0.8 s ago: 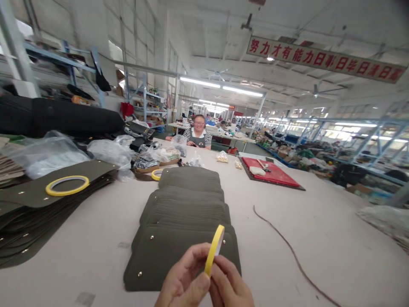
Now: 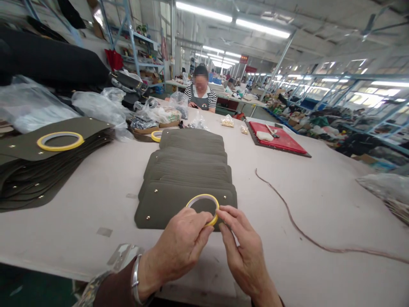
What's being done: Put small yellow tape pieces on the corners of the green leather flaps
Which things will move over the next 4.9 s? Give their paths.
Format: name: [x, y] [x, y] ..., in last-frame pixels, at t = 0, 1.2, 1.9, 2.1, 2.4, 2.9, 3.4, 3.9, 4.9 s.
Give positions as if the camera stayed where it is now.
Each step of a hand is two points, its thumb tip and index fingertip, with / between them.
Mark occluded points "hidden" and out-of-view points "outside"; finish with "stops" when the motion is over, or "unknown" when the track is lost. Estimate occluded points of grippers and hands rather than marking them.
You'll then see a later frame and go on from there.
yellow tape roll: [203, 210] [197, 210] [193, 203] [193, 203] [192, 203] [192, 203] [196, 206] [199, 218] [196, 209]
green leather flap: [185, 206] [185, 206] [185, 206] [185, 206] [185, 206] [185, 206] [181, 216] [173, 230] [173, 230]
small yellow tape piece: hidden hidden [225, 221] [225, 222] [224, 221] [224, 221] [220, 244] [218, 250] [212, 265]
left hand: [211, 227]/[212, 232] [212, 218]/[212, 225] [202, 217]/[203, 221] [201, 215]/[202, 221] [201, 216]/[202, 220] [200, 216]/[202, 220] [204, 219]/[211, 214] [209, 236]/[216, 222] [203, 227]/[205, 230]

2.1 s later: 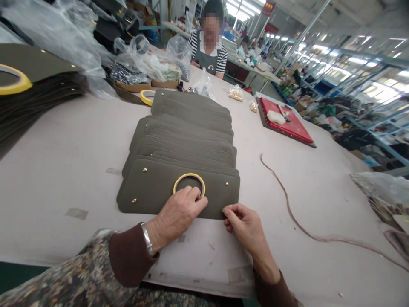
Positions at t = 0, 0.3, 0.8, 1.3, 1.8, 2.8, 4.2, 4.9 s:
yellow tape roll: [190, 187] [189, 187] [188, 186] [194, 195] [199, 211] [193, 194] [194, 208] [186, 186]
green leather flap: [179, 189] [179, 189] [179, 189] [175, 199] [164, 225] stops
small yellow tape piece: [224, 210] [223, 209] [223, 209] [217, 234] [216, 244] [211, 277] stops
small yellow tape piece: hidden hidden hidden hidden hidden [224, 204] [220, 230] [220, 230]
left hand: [199, 202]/[199, 207] [198, 202]/[199, 207] [197, 202]/[199, 206] [204, 211]/[212, 205] [211, 235]/[220, 218] [200, 214]/[202, 217] [203, 227]/[214, 207] [199, 208]/[201, 208]
right hand: [224, 208]/[224, 214] [226, 207]/[229, 203] [227, 211]/[224, 213] [222, 230]/[220, 232] [222, 233]/[212, 234] [224, 204]/[223, 209] [217, 227]/[208, 225] [228, 208]/[227, 210]

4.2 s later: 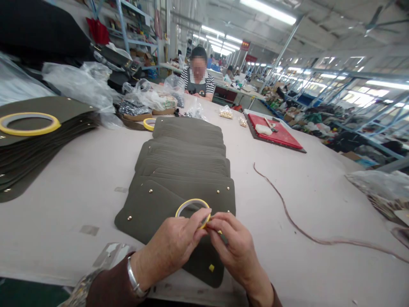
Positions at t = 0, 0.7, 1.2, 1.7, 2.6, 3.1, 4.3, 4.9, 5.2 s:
yellow tape roll: [193, 213] [186, 196] [181, 204] [181, 201] [186, 208] [190, 209] [193, 203] [199, 204] [203, 208]
small yellow tape piece: hidden [223, 215] [216, 216] [218, 227] stops
left hand: [202, 230]/[210, 211] [198, 215]/[201, 215] [191, 222]/[193, 222] [194, 220]/[194, 217] [197, 222]/[205, 201] [202, 226]/[204, 229] [203, 219]/[204, 222] [209, 219]/[217, 201] [212, 226]/[219, 215]
right hand: [215, 229]/[206, 227] [224, 212]/[225, 216] [218, 218]/[218, 222] [222, 218]/[224, 220] [211, 223]/[205, 215] [214, 227]/[208, 230] [222, 205]/[221, 208] [224, 213]/[219, 207] [223, 223]/[216, 226]

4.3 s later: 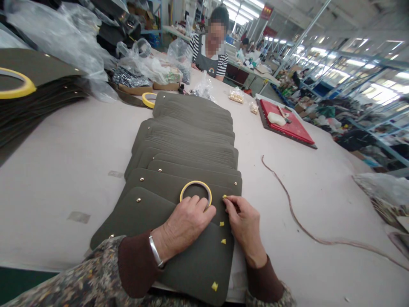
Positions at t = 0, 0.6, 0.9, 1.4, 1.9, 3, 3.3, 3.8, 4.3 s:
yellow tape roll: [196, 195] [204, 201] [209, 206] [219, 208] [203, 199] [208, 199] [212, 205] [207, 202] [204, 179]
left hand: [206, 213]/[206, 216] [215, 218]/[226, 200] [219, 227]/[228, 216] [229, 232]/[228, 234] [211, 219]/[213, 220] [215, 220]/[226, 214] [224, 224]/[231, 204] [219, 213]/[220, 219] [215, 196]/[215, 198]
right hand: [228, 200]/[226, 203] [232, 213]/[227, 205] [231, 225]/[223, 227] [242, 218]/[239, 222] [235, 209]/[233, 214] [236, 207]/[234, 210] [238, 221]/[232, 216] [233, 218]/[225, 219] [239, 183]/[236, 186]

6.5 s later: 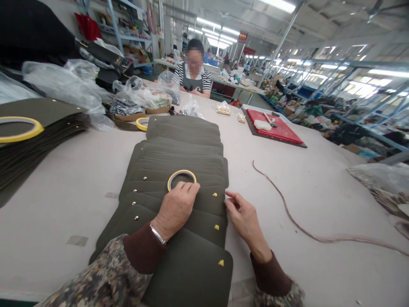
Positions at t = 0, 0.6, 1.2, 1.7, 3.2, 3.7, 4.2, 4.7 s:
yellow tape roll: [182, 182] [191, 187] [193, 202] [199, 202] [188, 202] [189, 202] [193, 201] [191, 196]
small yellow tape piece: hidden hidden hidden [223, 200] [216, 217] hidden hidden hidden
left hand: [196, 192]/[199, 190] [202, 199]/[208, 193] [205, 218]/[211, 212] [208, 217]/[210, 220] [201, 217]/[201, 219] [202, 215]/[211, 200] [204, 218]/[209, 216] [204, 213]/[205, 217]
right hand: [228, 200]/[225, 193] [231, 224]/[228, 222] [217, 219]/[209, 222] [222, 203]/[220, 206] [219, 219]/[217, 222] [218, 221]/[215, 215] [216, 217]/[209, 221] [217, 200]/[217, 204]

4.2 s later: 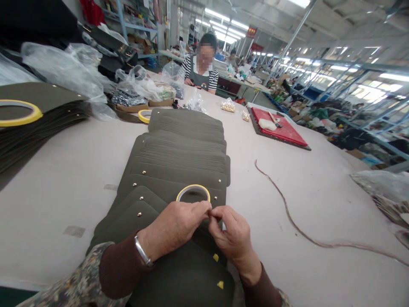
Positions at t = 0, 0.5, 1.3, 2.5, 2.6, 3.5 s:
yellow tape roll: [194, 198] [192, 193] [190, 195] [191, 189] [192, 192] [198, 193]
small yellow tape piece: hidden [217, 198] [214, 199] [213, 216] stops
left hand: [204, 216]/[209, 214] [204, 211]/[204, 215] [200, 211]/[202, 213] [202, 203]/[209, 194] [203, 206]/[212, 191] [207, 207]/[208, 211]
right hand: [216, 216]/[210, 219] [218, 199]/[218, 202] [218, 202]/[216, 202] [217, 214]/[215, 217] [220, 209]/[217, 206] [222, 200]/[222, 204]

